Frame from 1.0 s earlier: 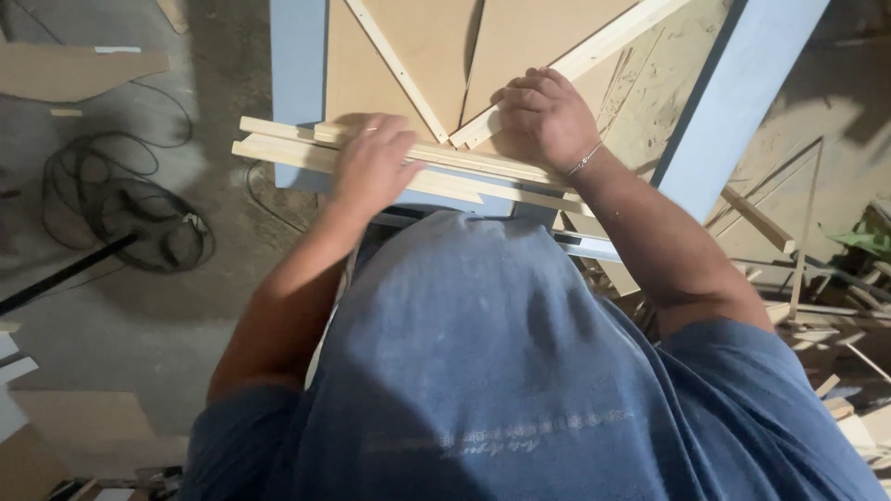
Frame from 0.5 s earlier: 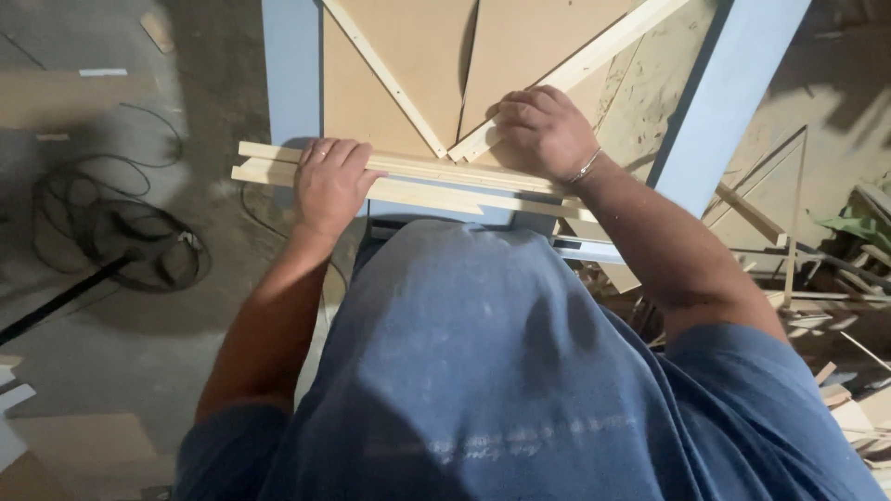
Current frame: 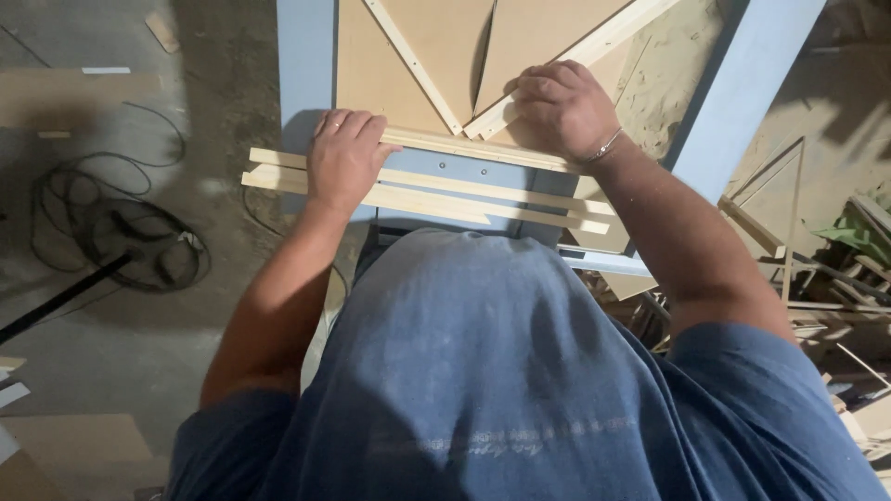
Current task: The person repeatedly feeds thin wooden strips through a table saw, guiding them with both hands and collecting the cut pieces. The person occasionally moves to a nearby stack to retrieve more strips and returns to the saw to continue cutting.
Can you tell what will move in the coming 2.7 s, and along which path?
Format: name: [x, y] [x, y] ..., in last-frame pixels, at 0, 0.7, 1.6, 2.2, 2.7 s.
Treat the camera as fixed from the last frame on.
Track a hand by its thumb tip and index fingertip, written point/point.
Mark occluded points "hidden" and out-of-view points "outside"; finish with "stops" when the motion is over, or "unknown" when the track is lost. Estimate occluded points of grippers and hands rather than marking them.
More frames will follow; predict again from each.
MDF miter sled with V-shaped fences: [482, 53] [486, 25] [476, 77] stops
thin pale wooden strip: [583, 54] [594, 24] [586, 98] [571, 138] [522, 193]
left hand: [403, 151]/[380, 130] [402, 122]/[381, 100] [390, 234]/[380, 223] [387, 244]/[383, 235] [373, 238]/[365, 232]
right hand: [514, 121]/[505, 105] [514, 95]/[510, 80] [505, 158]/[510, 150] [502, 152]/[511, 148] [446, 193]/[451, 162]

